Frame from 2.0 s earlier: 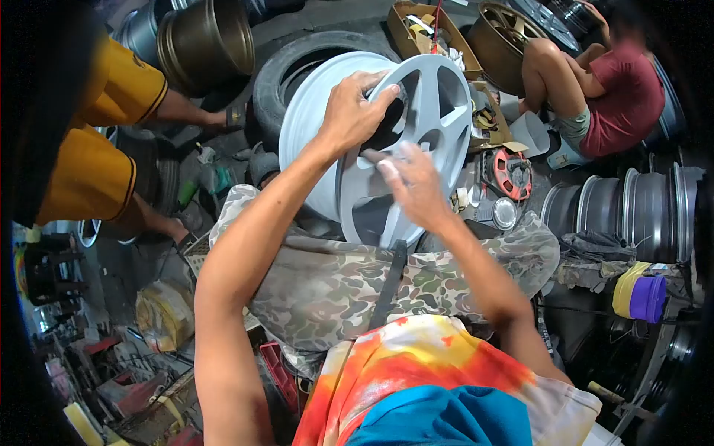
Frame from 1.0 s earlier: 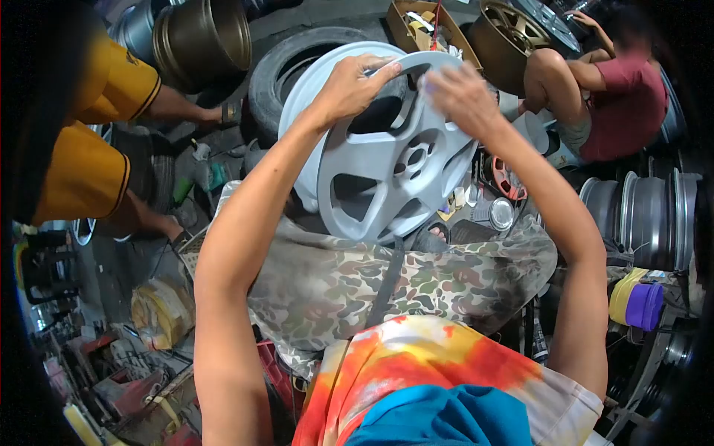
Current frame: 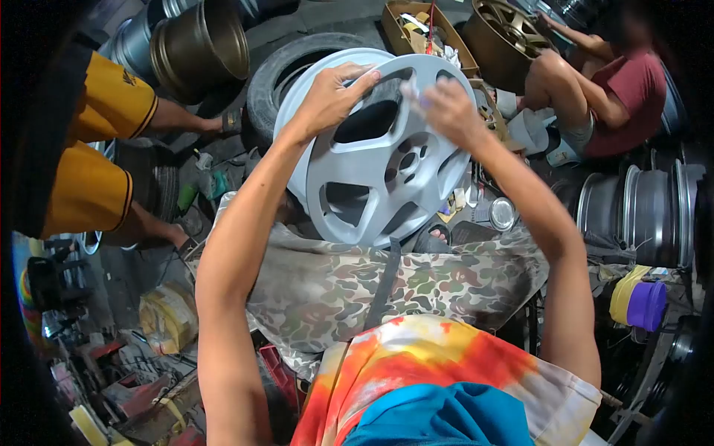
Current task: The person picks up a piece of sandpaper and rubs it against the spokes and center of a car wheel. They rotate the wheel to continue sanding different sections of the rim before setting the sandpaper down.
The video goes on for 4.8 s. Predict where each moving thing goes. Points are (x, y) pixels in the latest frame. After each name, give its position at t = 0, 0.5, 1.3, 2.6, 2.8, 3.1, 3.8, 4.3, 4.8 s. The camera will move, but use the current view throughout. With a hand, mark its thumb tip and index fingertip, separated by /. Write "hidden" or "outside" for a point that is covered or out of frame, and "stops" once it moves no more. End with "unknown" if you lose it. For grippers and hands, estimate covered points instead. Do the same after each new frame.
light gray five-spoke wheel: (382, 147) (378, 142) (403, 141) (398, 146) (392, 145) (388, 148) (377, 143) (396, 141) (398, 146)
small purple sandpaper piece: (412, 91) (396, 138) (456, 166) (430, 160) (414, 167) (428, 157) (415, 172) (456, 182) hidden
left hand: (378, 74)/(378, 69) (377, 76)/(378, 69) (395, 83)/(390, 63) (404, 81)/(398, 62) (401, 81)/(395, 62) (403, 81)/(401, 66) (387, 75)/(390, 62) (409, 71)/(405, 61) (356, 218)/(334, 221)
right hand: (423, 108)/(403, 89) (395, 150)/(389, 132) (456, 160)/(454, 165) (431, 169)/(429, 157) (409, 164)/(408, 170) (432, 164)/(430, 159) (421, 168)/(421, 159) (464, 172)/(448, 175) (456, 164)/(449, 170)

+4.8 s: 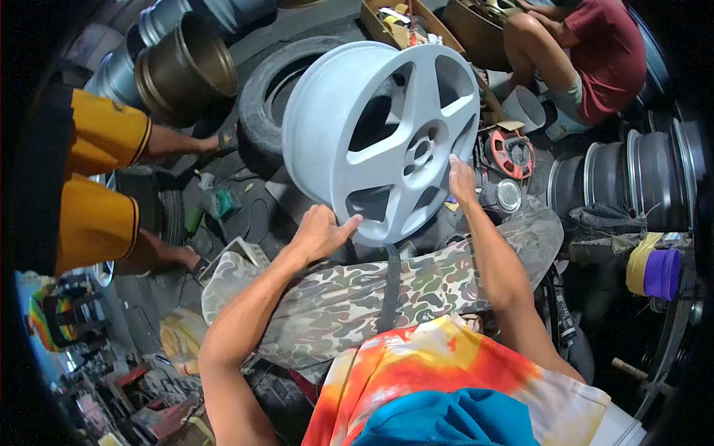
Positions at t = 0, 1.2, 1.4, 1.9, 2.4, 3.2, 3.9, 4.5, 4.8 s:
light gray five-spoke wheel: (393, 142) (389, 147) (382, 146) (378, 141) stops
small purple sandpaper piece: hidden (413, 177) (421, 153) (417, 126) (411, 90) (402, 144) (375, 141) (365, 151) (402, 164)
left hand: (359, 220)/(338, 226) (397, 68)/(376, 57) (392, 70)/(387, 56) (369, 62)/(375, 59) (370, 57)/(376, 57) (371, 64)/(377, 61) (370, 65)/(378, 61) (371, 69)/(376, 65) (364, 67)/(371, 64)
right hand: (454, 152)/(449, 159) (415, 171)/(415, 164) (426, 165)/(422, 151) (461, 154)/(454, 147) (415, 101)/(394, 84) (396, 147)/(383, 144) (366, 154)/(357, 143) (353, 155)/(353, 156) (385, 164)/(379, 159)

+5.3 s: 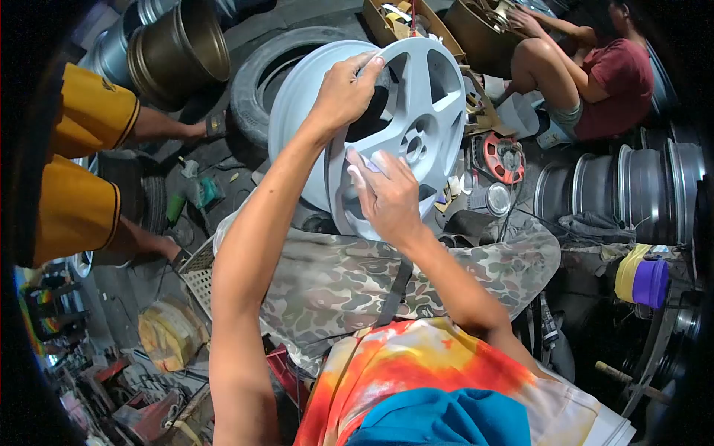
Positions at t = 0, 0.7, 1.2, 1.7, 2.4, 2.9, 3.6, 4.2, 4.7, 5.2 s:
light gray five-spoke wheel: (382, 136) (383, 139) (385, 136) (384, 138) (358, 122) (349, 120) stops
small purple sandpaper piece: (371, 164) (395, 131) (378, 168) (449, 140) (461, 210) (447, 214) (493, 188) (450, 187) (447, 178) (456, 180)
left hand: (380, 57)/(382, 51) (386, 62)/(385, 57) (386, 60)/(386, 58) (388, 65)/(385, 57) (298, 61)/(289, 49) (298, 115)/(294, 110) (246, 200)/(250, 197) (632, 310)/(649, 263) (651, 314)/(660, 271) unknown
right hand: (355, 168)/(352, 150) (384, 141)/(387, 140) (361, 170)/(358, 152) (439, 141)/(438, 129) (453, 211)/(455, 205) (439, 215)/(445, 209) (484, 187)/(489, 183) (446, 189)/(452, 186) (441, 183)/(442, 180) (455, 183)/(456, 173)

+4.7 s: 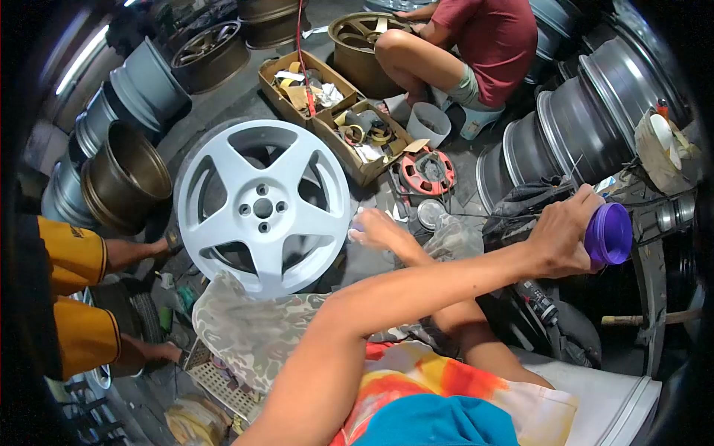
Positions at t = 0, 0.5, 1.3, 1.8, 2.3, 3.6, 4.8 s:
small purple sandpaper piece: (357, 224) (363, 224) (357, 238) (355, 246) (347, 249) (301, 277) (291, 273)
purple sandpaper roll: (606, 234) (658, 159) (365, 149) (157, 301) (250, 370) hidden hidden
left hand: (610, 265)/(603, 212) (641, 211)/(634, 140) (370, 189)/(351, 122) (169, 298)/(143, 291) (259, 370)/(243, 367) (158, 278)/(159, 261) (180, 228)/(184, 220)
right hand: (352, 231)/(355, 227) (361, 227)/(362, 217) (351, 247)/(357, 244) (359, 252)/(361, 246) (345, 244)/(343, 237) (314, 280)/(295, 275) (295, 277)/(291, 270)

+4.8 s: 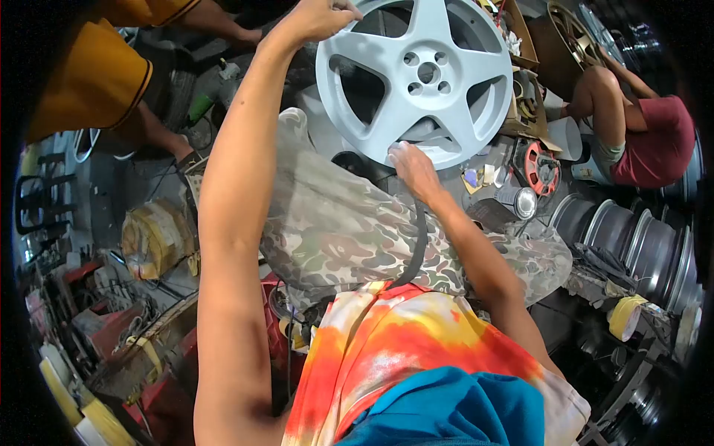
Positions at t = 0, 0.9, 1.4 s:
left hand: (345, 15)/(352, 13) (345, 23)/(353, 24) (348, 39)/(353, 35)
right hand: (397, 157)/(395, 148) (436, 157)/(441, 155) (423, 169)/(421, 162)

